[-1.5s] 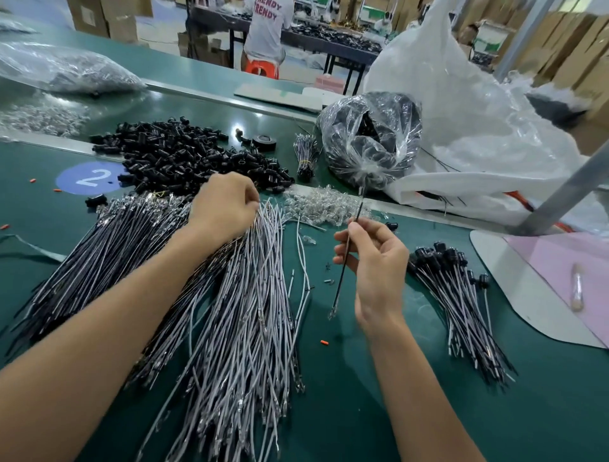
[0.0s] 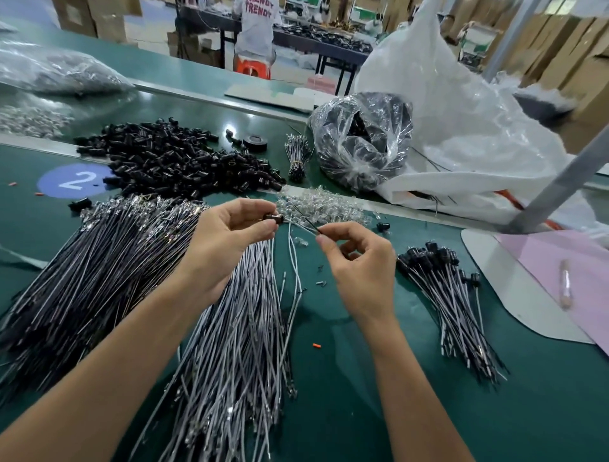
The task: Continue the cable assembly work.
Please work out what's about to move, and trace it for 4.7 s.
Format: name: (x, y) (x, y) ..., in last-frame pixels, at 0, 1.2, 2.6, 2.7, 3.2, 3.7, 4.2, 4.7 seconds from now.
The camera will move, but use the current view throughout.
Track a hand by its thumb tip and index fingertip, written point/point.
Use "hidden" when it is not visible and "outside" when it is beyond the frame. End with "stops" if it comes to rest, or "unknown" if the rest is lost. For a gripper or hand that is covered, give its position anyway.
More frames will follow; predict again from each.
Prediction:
black plastic socket: (273, 219) (282, 228) (298, 240) (299, 237) (339, 224) (379, 207) (294, 219) (294, 223)
black and grey wire pair: (328, 238) (335, 236) (281, 233) (281, 233) (287, 212) (396, 279) (317, 269) (316, 274)
left hand: (274, 228)/(276, 209) (276, 229)/(281, 219) (292, 242)/(290, 227) (293, 239)/(293, 229) (237, 201)/(244, 202) (281, 212)/(291, 226) (300, 232)/(305, 226) (301, 235)/(307, 226)
right hand: (316, 235)/(316, 233) (328, 228)/(324, 222) (298, 246)/(305, 222) (298, 242)/(300, 224) (342, 228)/(343, 217) (388, 206)/(366, 198) (299, 241)/(297, 237) (294, 245)/(294, 242)

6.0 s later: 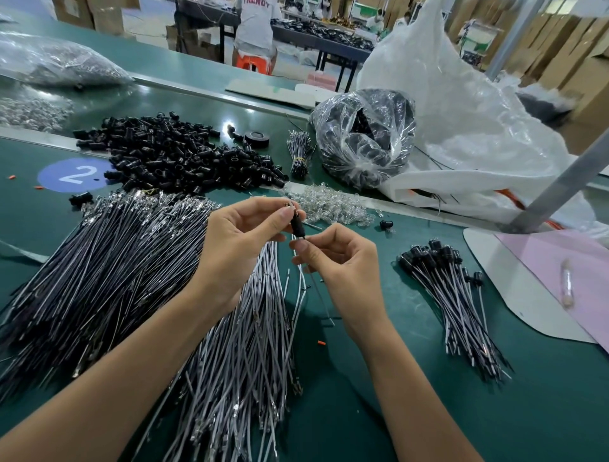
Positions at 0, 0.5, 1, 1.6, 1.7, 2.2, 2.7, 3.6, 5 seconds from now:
black plastic socket: (297, 225) (295, 227) (295, 227) (302, 225) (302, 225) (304, 219) (297, 211) (289, 226) (306, 242)
black and grey wire pair: (313, 271) (312, 271) (311, 266) (312, 262) (313, 263) (311, 258) (301, 249) (269, 265) (276, 267)
small clear bulb: hidden hidden hidden hidden hidden hidden hidden (327, 221) (315, 237)
left hand: (291, 213)/(294, 206) (291, 213)/(296, 207) (292, 214)/(293, 208) (312, 242)/(313, 212) (310, 242)/(314, 221) (309, 237)/(313, 202) (302, 226)/(310, 208) (293, 232)/(290, 224) (309, 253)/(306, 243)
right hand: (292, 245)/(303, 251) (292, 246)/(306, 253) (292, 244)/(297, 241) (299, 240)/(301, 244) (301, 241)/(303, 245) (296, 234)/(306, 244) (289, 242)/(299, 254) (329, 219)/(328, 220) (322, 240)/(315, 232)

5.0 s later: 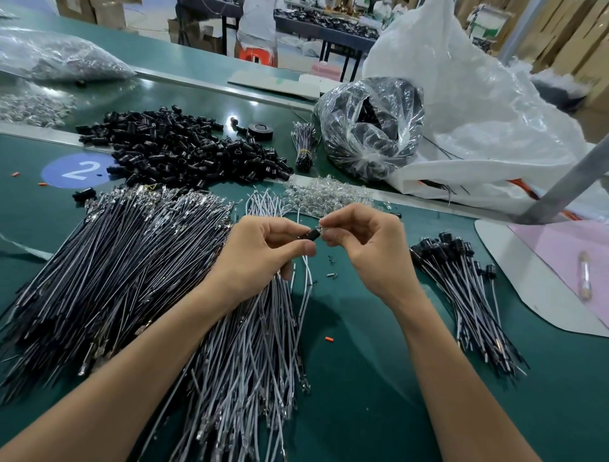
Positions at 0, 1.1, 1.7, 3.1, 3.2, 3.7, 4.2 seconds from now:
black plastic socket: (312, 235) (324, 252) (328, 235) hidden hidden hidden hidden
black and grey wire pair: (282, 261) (288, 263) (295, 255) hidden hidden hidden hidden
small clear bulb: (322, 230) (332, 251) (337, 230) hidden hidden hidden hidden
left hand: (315, 247)/(313, 236) (320, 258)/(323, 253) (322, 242)/(328, 241) (252, 258)/(227, 259) (249, 262)/(223, 264) (250, 240)/(231, 254) (259, 212)/(251, 218)
right hand: (329, 232)/(322, 225) (328, 256)/(333, 246) (328, 247)/(331, 228) (319, 238)/(315, 241) (323, 240)/(318, 243) (318, 244)/(314, 247) (262, 260)/(257, 244)

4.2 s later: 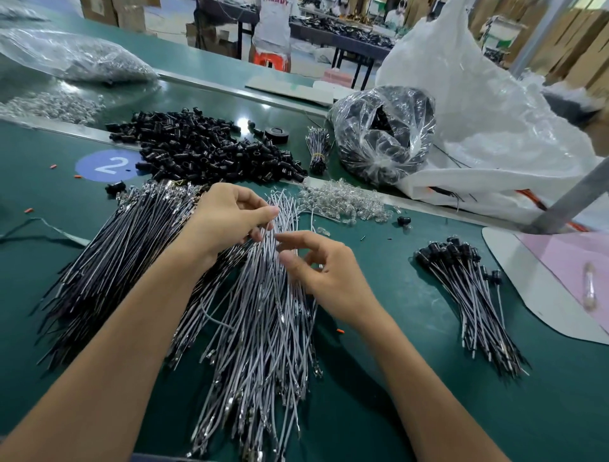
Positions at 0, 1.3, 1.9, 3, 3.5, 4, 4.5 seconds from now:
grey wire with metal terminal: (265, 243) (233, 316) (253, 249) (315, 252) (309, 260) (347, 252) (325, 255)
black wire with metal terminal: hidden hidden hidden (212, 242) (285, 265) (294, 274) (286, 259)
left hand: (277, 209)/(270, 215) (227, 314)/(228, 319) (235, 280)/(254, 275) (223, 229)/(214, 237) (296, 233)/(295, 244) (304, 250)/(302, 260) (306, 240)/(303, 245)
right hand: (280, 254)/(275, 239) (292, 284)/(266, 290) (279, 253)/(268, 255) (316, 228)/(313, 236) (304, 244)/(306, 255) (378, 212)/(375, 224) (337, 224)/(337, 231)

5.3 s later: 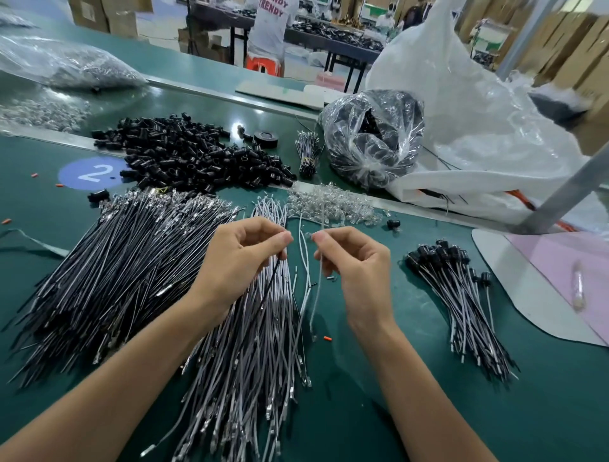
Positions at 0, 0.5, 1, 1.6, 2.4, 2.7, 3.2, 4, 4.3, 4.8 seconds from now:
grey wire with metal terminal: (320, 274) (293, 273) (294, 275) (340, 236) (347, 235) (345, 234) (342, 237) (340, 251) (342, 251) (337, 254)
black wire with metal terminal: (273, 273) (288, 268) (290, 272) (336, 235) (350, 240) (349, 239) (347, 245) (343, 254) (343, 253) (335, 255)
black plastic socket: hidden hidden hidden hidden (285, 213) (286, 216) (289, 221) (304, 233) (308, 234) (313, 242)
left hand: (292, 237)/(292, 241) (287, 229)/(287, 227) (294, 232)/(292, 231) (251, 184)/(261, 179) (276, 215)/(292, 207) (276, 218)/(292, 209) (286, 230)/(295, 209) (297, 232)/(301, 221) (300, 238)/(304, 226) (309, 246)/(308, 232)
right hand: (315, 236)/(312, 243) (288, 251)/(284, 257) (289, 250)/(285, 257) (333, 228)/(332, 236) (336, 231)/(336, 235) (337, 231)/(338, 233) (330, 236)/(331, 236) (316, 243)/(317, 241) stops

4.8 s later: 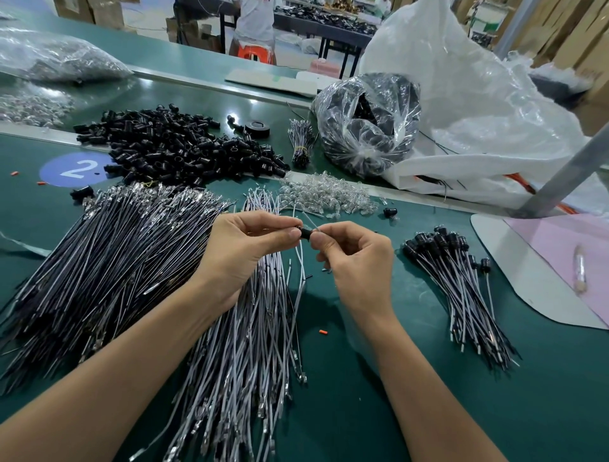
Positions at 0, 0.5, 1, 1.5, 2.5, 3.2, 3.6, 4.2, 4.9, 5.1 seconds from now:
grey wire with metal terminal: (330, 245) (328, 241) (332, 225) (320, 241) (322, 237) (321, 237) (318, 238) (274, 204) (361, 272) (331, 297)
black wire with metal terminal: (328, 246) (325, 241) (316, 240) (311, 240) (316, 237) (318, 237) (316, 239) (274, 206) (358, 277) (331, 289)
black plastic socket: (304, 233) (307, 224) (276, 207) (274, 206) (294, 220) (304, 225) (306, 231) (324, 228) (340, 207) (312, 221)
left hand: (300, 238)/(299, 223) (300, 225)/(299, 215) (264, 204)/(266, 203) (261, 200)/(260, 198) (284, 214)/(282, 207) (297, 225)/(290, 211) (301, 229)/(302, 207) (233, 178)/(239, 178) (291, 207)/(311, 214) (306, 230)/(317, 218)
right hand: (311, 233)/(312, 234) (304, 236)/(313, 235) (320, 225)/(321, 229) (307, 235)/(309, 240) (311, 231)/(311, 235) (309, 232)/(314, 240) (302, 238)/(311, 222) (316, 233)/(322, 223) (346, 210)/(336, 195) (311, 228)/(315, 205)

